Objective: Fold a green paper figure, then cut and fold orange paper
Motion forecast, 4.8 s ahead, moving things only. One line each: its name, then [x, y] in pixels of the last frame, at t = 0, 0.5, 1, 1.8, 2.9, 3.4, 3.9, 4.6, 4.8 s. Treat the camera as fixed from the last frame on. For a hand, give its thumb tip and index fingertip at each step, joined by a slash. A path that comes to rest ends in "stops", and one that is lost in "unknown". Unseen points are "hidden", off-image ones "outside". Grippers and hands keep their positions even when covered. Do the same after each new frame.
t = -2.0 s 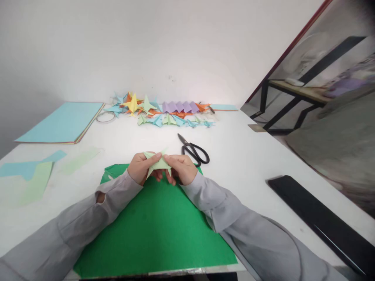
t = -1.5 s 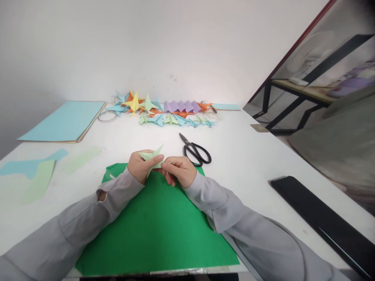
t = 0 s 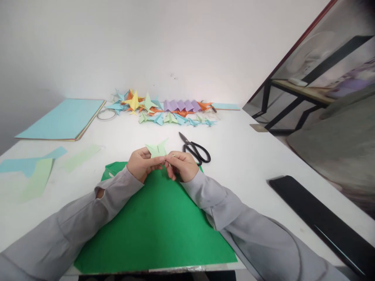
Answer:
light green origami figure: [158, 151] [158, 151] [160, 150] [163, 151] [166, 162] [162, 151] [160, 150] stops
left hand: [169, 158]/[165, 156] [169, 160]/[166, 158] [167, 158]/[164, 157] [164, 151]/[158, 157] [169, 172]/[169, 161] [166, 159]/[163, 156] [164, 158]/[162, 154] stops
right hand: [164, 156]/[166, 166] [165, 155]/[167, 167] [162, 156]/[168, 165] [172, 145]/[169, 163] [167, 159]/[172, 158] [169, 155]/[170, 149] [164, 157]/[167, 155] [162, 158]/[166, 159] [161, 157]/[166, 159]

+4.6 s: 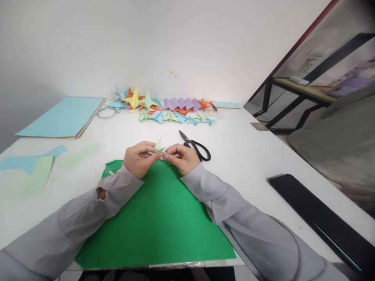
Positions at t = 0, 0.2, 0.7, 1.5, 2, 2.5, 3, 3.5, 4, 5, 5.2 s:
light green origami figure: [159, 148] [158, 148] [156, 149] [161, 158] [162, 157] [163, 158] [162, 160] [162, 161] [162, 161] [161, 158] [161, 156]
left hand: [165, 155]/[161, 153] [164, 154]/[160, 153] [162, 150]/[157, 149] [170, 166]/[159, 152] [169, 164]/[160, 155] [169, 164]/[160, 156] [171, 161]/[162, 155] [169, 159]/[161, 157] [167, 157]/[159, 157] [164, 151]/[158, 153] [164, 150]/[156, 153]
right hand: [162, 156]/[167, 157] [161, 155]/[166, 157] [162, 154]/[165, 160] [160, 157]/[164, 154] [160, 161]/[164, 156] [165, 152]/[164, 153] [164, 152]/[163, 153] [163, 153]/[162, 153] [160, 161]/[164, 159] [166, 151]/[164, 161] [157, 162]/[164, 167]

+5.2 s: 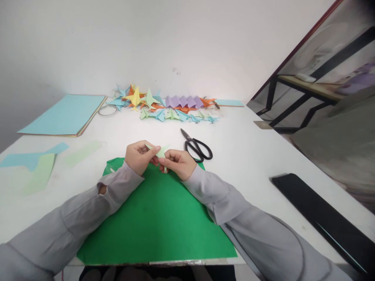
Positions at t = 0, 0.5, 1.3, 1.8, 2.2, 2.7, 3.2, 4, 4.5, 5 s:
left hand: [164, 148]/[157, 151] [166, 155]/[156, 152] [166, 150]/[153, 150] [166, 151]/[154, 151] [167, 154]/[156, 154] [169, 154]/[158, 153] [165, 143]/[160, 155] [150, 130]/[154, 149] [161, 146]/[156, 148] [162, 148]/[157, 138]
right hand: [158, 160]/[165, 165] [154, 165]/[164, 168] [164, 151]/[164, 168] [164, 150]/[164, 166] [154, 160]/[171, 176] [157, 156]/[169, 172] [158, 156]/[167, 173] [162, 150]/[169, 169] [164, 152]/[165, 167] [166, 147]/[166, 165]

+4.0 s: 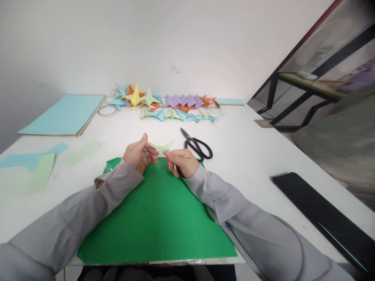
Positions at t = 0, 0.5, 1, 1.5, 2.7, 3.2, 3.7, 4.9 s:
left hand: [149, 130]/[154, 148] [160, 146]/[156, 148] [162, 147]/[157, 138] [161, 151]/[161, 144] [162, 152]/[162, 143] [163, 152]/[163, 142] [160, 147]/[161, 144] [162, 154]/[163, 146]
right hand: [162, 150]/[169, 168] [163, 151]/[165, 166] [166, 146]/[166, 165] [164, 143]/[168, 157] [164, 153]/[165, 149] [163, 153]/[163, 148] [163, 154]/[164, 148] [162, 155]/[164, 153]

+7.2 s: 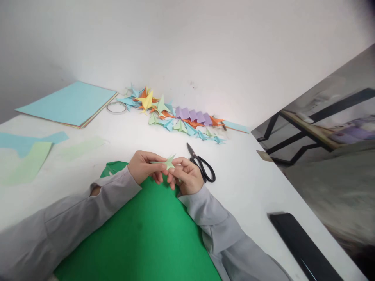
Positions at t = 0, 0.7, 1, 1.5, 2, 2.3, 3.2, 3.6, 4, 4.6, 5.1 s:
left hand: [173, 167]/[169, 164] [170, 168]/[171, 164] [171, 167]/[171, 161] [167, 165]/[169, 161] [173, 169]/[170, 165] [171, 168]/[169, 165] [163, 164]/[170, 162] [170, 166]/[170, 161] [169, 166]/[167, 164] [167, 163]/[169, 160] [162, 160]/[169, 159]

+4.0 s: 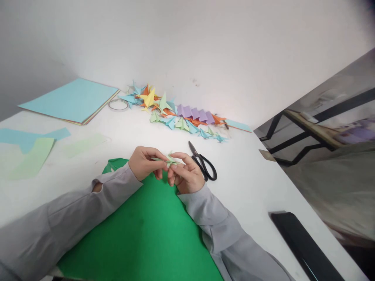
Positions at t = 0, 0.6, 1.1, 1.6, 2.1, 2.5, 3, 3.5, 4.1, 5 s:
left hand: [170, 164]/[169, 162] [168, 161]/[171, 158] [164, 158]/[170, 157] [161, 154]/[170, 154] [167, 159]/[169, 156] [163, 156]/[169, 157] [170, 161]/[171, 151] [175, 162]/[169, 160] [175, 170]/[170, 162] [173, 165]/[168, 151]
right hand: [171, 165]/[171, 157] [177, 164]/[177, 162] [176, 164]/[177, 161] [177, 163]/[178, 160] [177, 164]/[179, 161] [176, 164]/[177, 161] [175, 164]/[177, 162] [172, 168]/[172, 166] [170, 166]/[174, 161] [173, 165]/[175, 160]

